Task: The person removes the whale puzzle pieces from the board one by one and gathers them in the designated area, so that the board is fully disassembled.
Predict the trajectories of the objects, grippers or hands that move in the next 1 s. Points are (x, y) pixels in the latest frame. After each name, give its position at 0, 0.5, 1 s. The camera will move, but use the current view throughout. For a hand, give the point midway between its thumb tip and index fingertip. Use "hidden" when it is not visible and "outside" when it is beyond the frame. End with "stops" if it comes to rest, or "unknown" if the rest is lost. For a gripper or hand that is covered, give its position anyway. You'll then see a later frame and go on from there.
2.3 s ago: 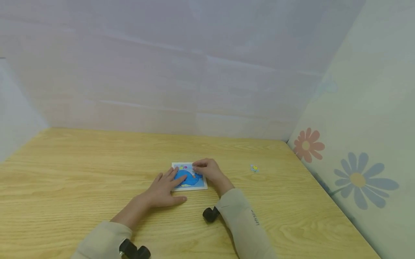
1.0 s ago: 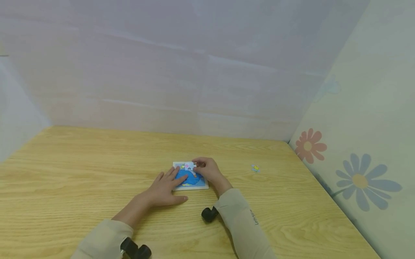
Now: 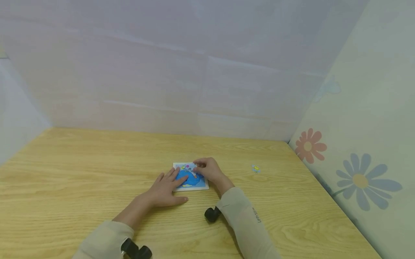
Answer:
puzzle piece with pink and purple spout: (189, 167) (197, 162) (213, 158)
right hand: (188, 165) (195, 161) (212, 158)

